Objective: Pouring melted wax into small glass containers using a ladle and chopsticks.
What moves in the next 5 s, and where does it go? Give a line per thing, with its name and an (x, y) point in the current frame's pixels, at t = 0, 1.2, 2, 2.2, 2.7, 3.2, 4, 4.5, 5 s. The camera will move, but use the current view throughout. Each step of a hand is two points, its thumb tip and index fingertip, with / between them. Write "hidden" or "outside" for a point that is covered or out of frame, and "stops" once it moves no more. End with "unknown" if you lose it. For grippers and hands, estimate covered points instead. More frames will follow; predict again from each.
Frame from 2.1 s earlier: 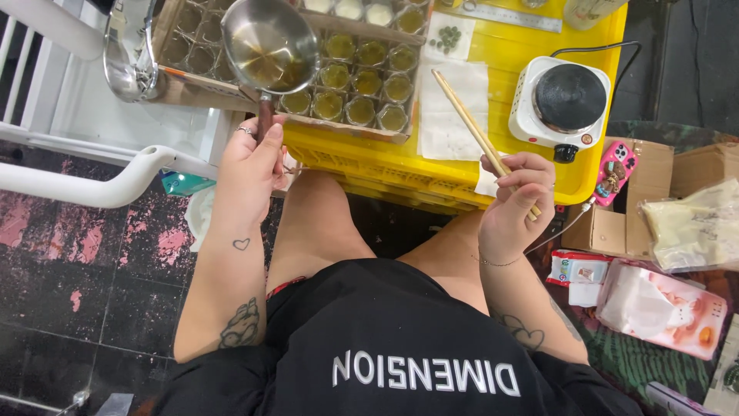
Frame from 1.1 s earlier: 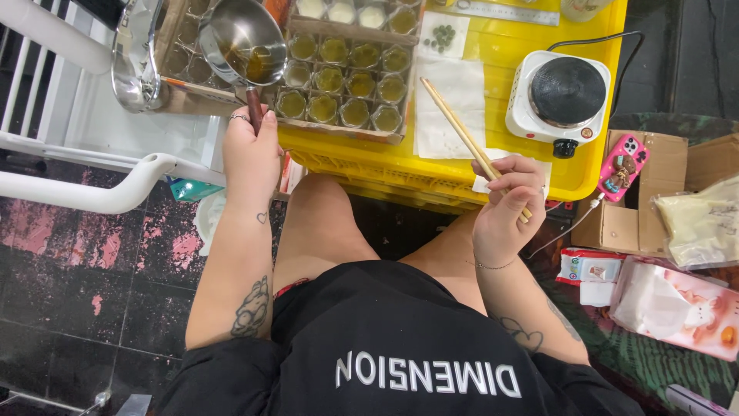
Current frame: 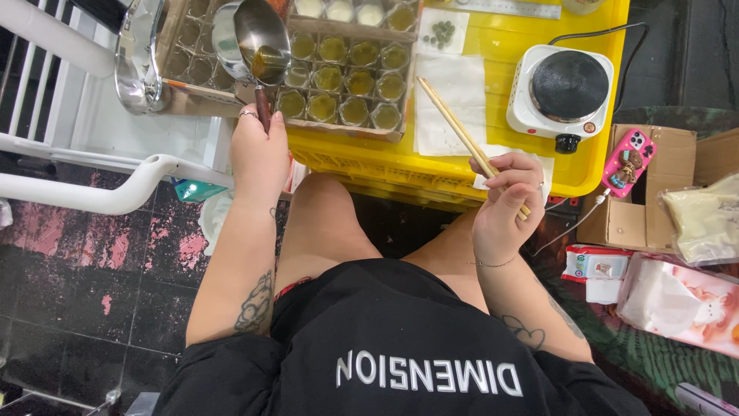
small steel ladle pot with wooden handle: (253, 44) (255, 43) (259, 42) (260, 32) (316, 45) (323, 64) (313, 60) (310, 68) (369, 70)
pair of wooden chopsticks: (472, 148) (472, 148) (472, 149) (474, 150) (465, 118) (392, 102) (393, 94) (417, 79) (455, 97)
left hand: (277, 114)/(270, 114) (277, 113)/(268, 111) (271, 102)/(271, 102) (267, 95)/(271, 95) (311, 129)/(311, 111) (315, 150)/(312, 123) (306, 145)/(305, 122) (305, 145)/(306, 129) (349, 148)/(347, 120)
right hand: (525, 191)/(492, 180) (524, 191)/(492, 180) (526, 190)/(494, 181) (533, 189)/(496, 182) (544, 155)/(507, 141) (399, 123)/(407, 121) (417, 105)/(415, 112) (476, 87)/(448, 93) (513, 100)/(484, 103)

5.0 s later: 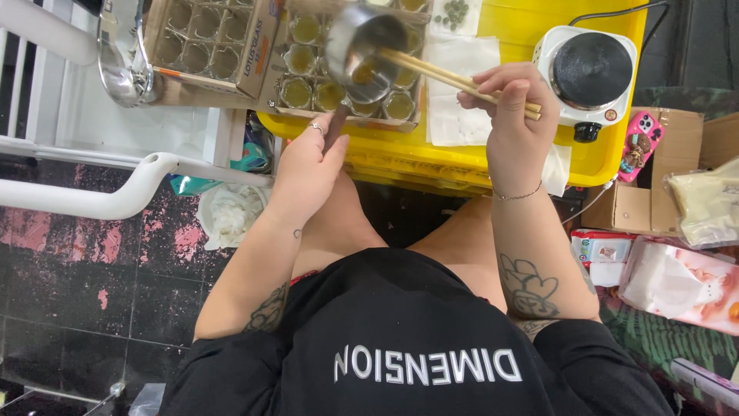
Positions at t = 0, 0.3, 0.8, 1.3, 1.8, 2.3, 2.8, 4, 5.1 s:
small steel ladle pot with wooden handle: (365, 53) (378, 61) (388, 64) (389, 63) (380, 55) (380, 28) (389, 30) (411, 31) (390, 23)
pair of wooden chopsticks: (458, 82) (466, 93) (471, 103) (473, 103) (477, 95) (479, 73) (482, 75) (486, 80) (481, 67)
left hand: (345, 138)/(343, 108) (352, 145)/(349, 114) (357, 150)/(353, 120) (357, 147)/(354, 118) (356, 133)/(356, 114) (361, 99)/(358, 80) (363, 109)/(360, 85) (371, 114)/(371, 88) (368, 76)/(366, 55)
right hand: (522, 86)/(489, 88) (526, 97)/(493, 100) (529, 107)/(496, 110) (529, 110)/(495, 112) (539, 102)/(503, 106) (544, 86)/(510, 86) (543, 87)/(510, 90) (538, 87)/(503, 92) (542, 83)/(506, 86)

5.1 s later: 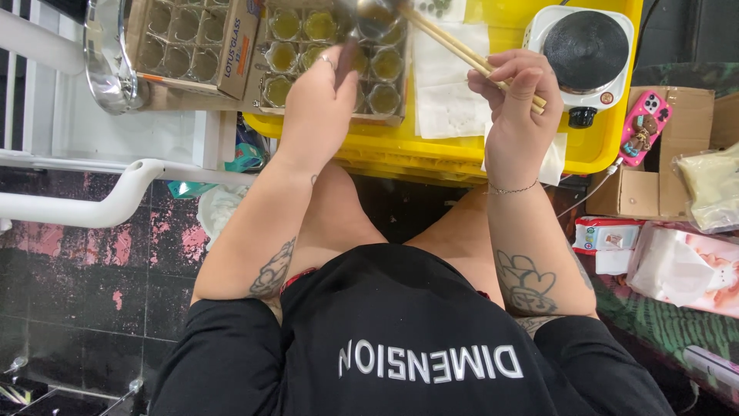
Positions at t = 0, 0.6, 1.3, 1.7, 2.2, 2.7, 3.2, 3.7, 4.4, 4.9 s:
pair of wooden chopsticks: (471, 58) (476, 53) (439, 55) (444, 54) (444, 55) (441, 54) (444, 57) (434, 65) stops
right hand: (536, 73)/(499, 76) (536, 71)/(500, 75) (462, 51)/(454, 49) (470, 51)/(472, 40) (465, 51)/(468, 40) (465, 55)/(470, 41) (464, 54)/(473, 39) (455, 67)/(467, 54) (458, 72)/(466, 59) (459, 67)/(469, 50)

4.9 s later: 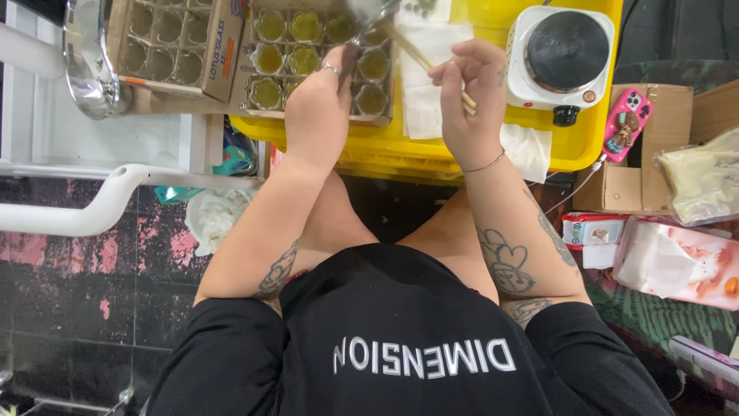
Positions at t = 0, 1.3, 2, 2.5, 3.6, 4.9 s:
small steel ladle pot with wooden handle: (371, 10) (600, 35) (619, 22) (635, 23) (624, 54) (624, 54)
pair of wooden chopsticks: (427, 67) outside outside outside outside outside
small white tissue: (525, 151) (525, 151) (525, 151) (525, 151) (525, 151) (459, 257)
left hand: (345, 77)/(346, 47) (530, 122)/(543, 109) (591, 94)/(591, 93) (611, 83)/(602, 93) (526, 117)/(528, 112) (385, 211)/(451, 215)
right hand: (450, 69)/(459, 51) outside outside outside outside (477, 242)/(474, 226)

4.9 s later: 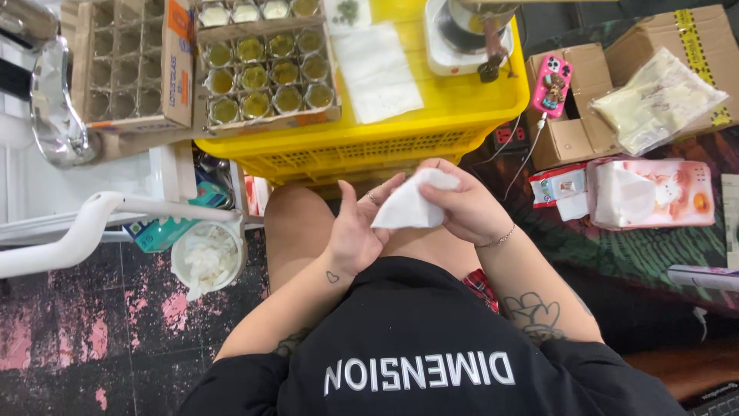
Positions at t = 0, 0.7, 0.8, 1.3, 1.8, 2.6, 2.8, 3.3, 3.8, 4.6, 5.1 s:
small white tissue: (413, 202) (347, 185) (353, 192) (408, 180) (465, 169) (340, 235) (348, 198) (324, 220) (339, 231) (300, 214) (224, 275)
left hand: (342, 182)/(402, 176) (327, 198)/(373, 156) (325, 209)/(383, 165) (411, 270)/(404, 173) (349, 220)/(365, 170) (294, 187)/(337, 148) (364, 227)/(370, 182) (327, 222)/(327, 220) (333, 237)/(323, 236) (271, 234)/(295, 209) (251, 256)/(214, 235)
right hand: (426, 188)/(422, 176) (360, 208)/(353, 159) (362, 218)/(363, 163) (407, 177)/(394, 157) (467, 164)/(456, 136) (352, 214)/(331, 205) (363, 183)/(348, 155) (344, 213)/(333, 196) (389, 188)/(379, 188) (291, 207)/(304, 219) (231, 234)/(222, 197)

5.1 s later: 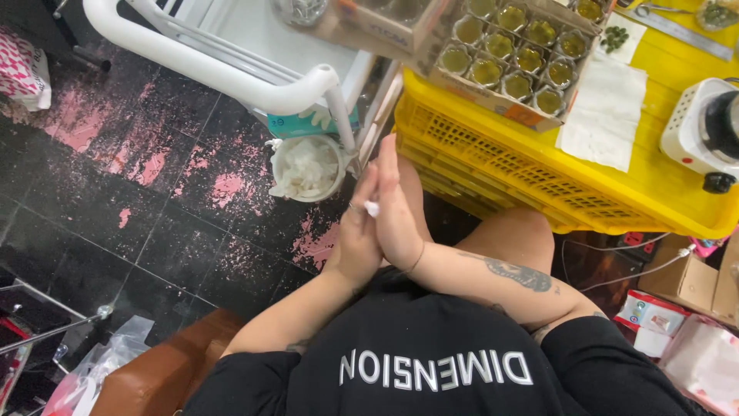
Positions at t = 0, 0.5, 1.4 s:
left hand: (385, 206)/(374, 169) (313, 188)/(309, 171) (281, 159)/(239, 139)
right hand: (387, 177)/(388, 139) (387, 144)/(354, 149) (574, 206)/(530, 190)

